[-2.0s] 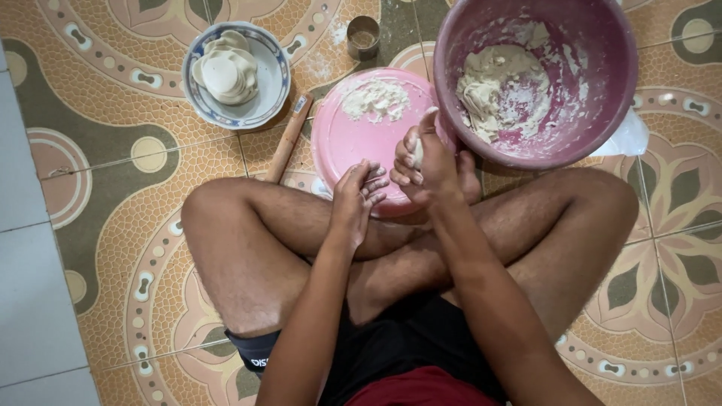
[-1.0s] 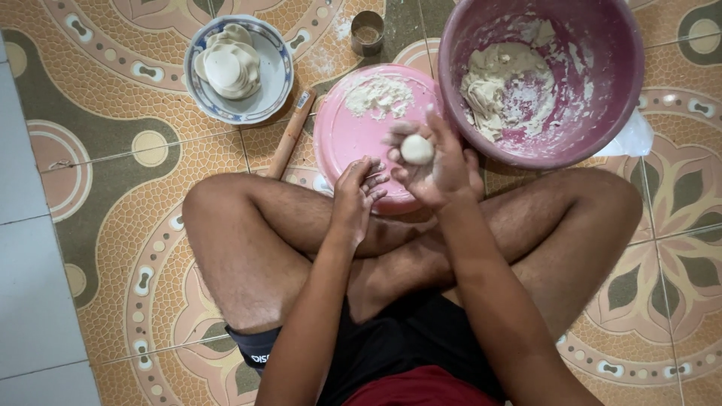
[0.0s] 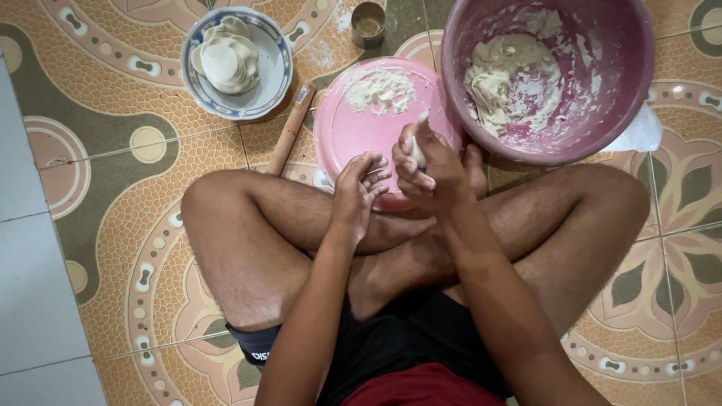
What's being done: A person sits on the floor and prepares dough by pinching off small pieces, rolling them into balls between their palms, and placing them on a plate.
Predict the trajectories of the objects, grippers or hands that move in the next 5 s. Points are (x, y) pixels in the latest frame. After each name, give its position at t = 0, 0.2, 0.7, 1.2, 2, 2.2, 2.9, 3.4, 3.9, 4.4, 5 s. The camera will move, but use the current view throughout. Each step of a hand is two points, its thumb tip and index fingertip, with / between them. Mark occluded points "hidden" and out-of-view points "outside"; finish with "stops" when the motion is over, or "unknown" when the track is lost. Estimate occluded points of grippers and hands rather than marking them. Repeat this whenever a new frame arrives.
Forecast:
small piece of white dough: (416, 152) (416, 146) (420, 156) (403, 150) (424, 150) (408, 134) (409, 135) (425, 154) (414, 148) (410, 135) (374, 160)
left hand: (367, 156)/(378, 156) (366, 157)/(377, 158) (368, 155)/(378, 157) (369, 154)/(377, 157) (370, 154)/(380, 157) (369, 154)/(379, 155) (371, 155)/(379, 157) (372, 155)/(380, 157) (374, 154)/(382, 155) (376, 155)/(378, 154) (380, 165)/(378, 155)
right hand: (431, 117)/(410, 146) (445, 109)/(405, 124) (448, 103)/(428, 140) (407, 118)/(390, 137) (441, 101)/(433, 154) (419, 107)/(411, 118) (456, 99)/(413, 113) (459, 105)/(435, 145) (455, 104)/(400, 134) (432, 107)/(408, 121) (388, 164)/(383, 152)

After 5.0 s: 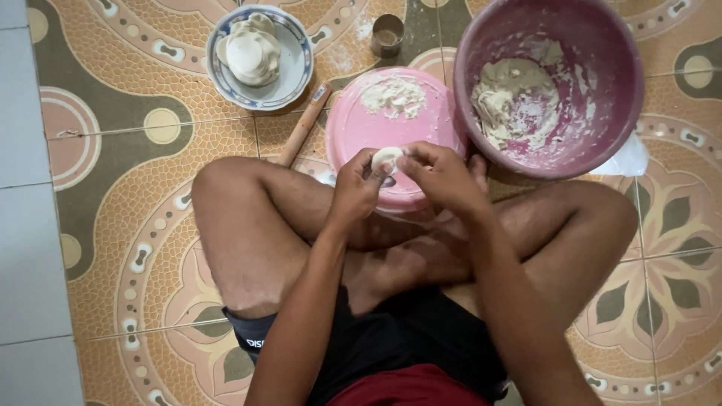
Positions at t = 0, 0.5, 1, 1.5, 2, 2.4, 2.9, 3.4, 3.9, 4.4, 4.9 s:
small piece of white dough: (388, 159) (389, 147) (385, 142) (390, 151) (385, 155) (389, 150) (395, 153) (391, 157) (390, 154) (394, 152) (392, 147)
left hand: (392, 165)/(391, 156) (379, 148)/(383, 152) (390, 157)/(388, 146) (384, 157)/(387, 154) (378, 153)/(383, 151) (383, 160)/(389, 157) (388, 162)/(391, 159) (389, 161)/(391, 156) (386, 163)/(388, 150) (385, 159)/(390, 153) (378, 148)/(386, 145)
right hand: (403, 164)/(399, 152) (402, 147)/(401, 151) (402, 139)/(396, 140) (396, 152)/(397, 154) (391, 157)/(393, 149) (393, 153)/(396, 145) (401, 146)/(402, 152) (398, 152)/(398, 152) (403, 146)/(401, 151) (398, 150)/(398, 140) (397, 155)/(400, 147)

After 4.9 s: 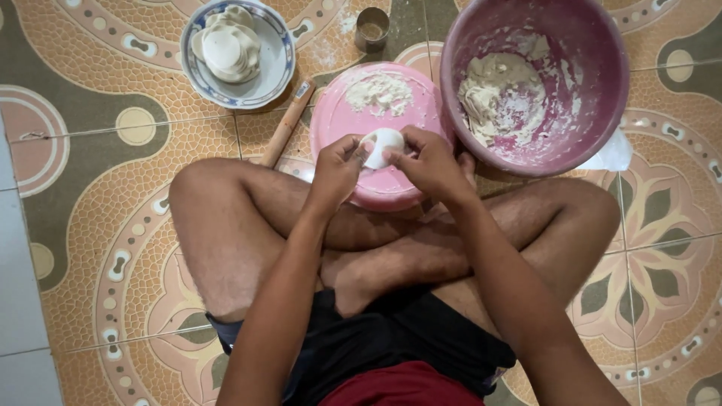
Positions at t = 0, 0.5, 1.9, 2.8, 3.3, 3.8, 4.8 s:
left hand: (368, 148)/(376, 145) (371, 154)/(370, 150) (382, 154)/(380, 152) (384, 163)/(386, 153) (367, 140)/(373, 142) (370, 158)/(376, 138) (373, 154)/(373, 152)
right hand: (388, 155)/(391, 147) (395, 141)/(384, 141) (388, 148)/(386, 148) (387, 138)/(388, 137) (379, 159)/(381, 139) (384, 153)/(387, 151) (388, 142)/(392, 147)

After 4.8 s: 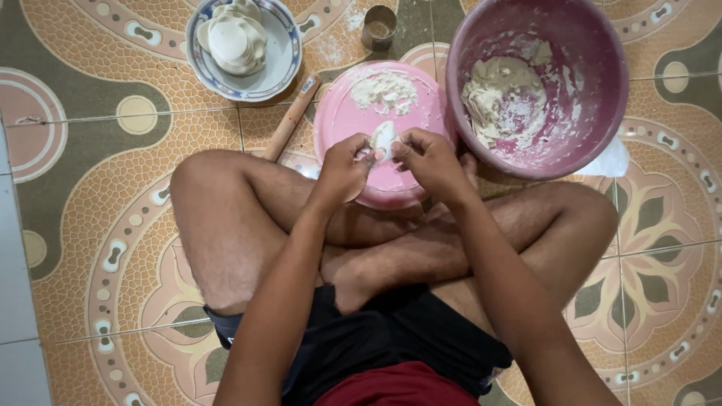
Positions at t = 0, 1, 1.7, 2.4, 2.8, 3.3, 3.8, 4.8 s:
small piece of white dough: (384, 140) (388, 155) (388, 149) (390, 153) (376, 157) (376, 151) (378, 148) (378, 139)
right hand: (393, 145)/(395, 149) (394, 146)/(393, 149) (385, 161)/(389, 149) (396, 147)/(395, 145) (391, 155)/(389, 148) (387, 159)/(390, 151) (393, 153)/(392, 157) (393, 149)/(393, 140)

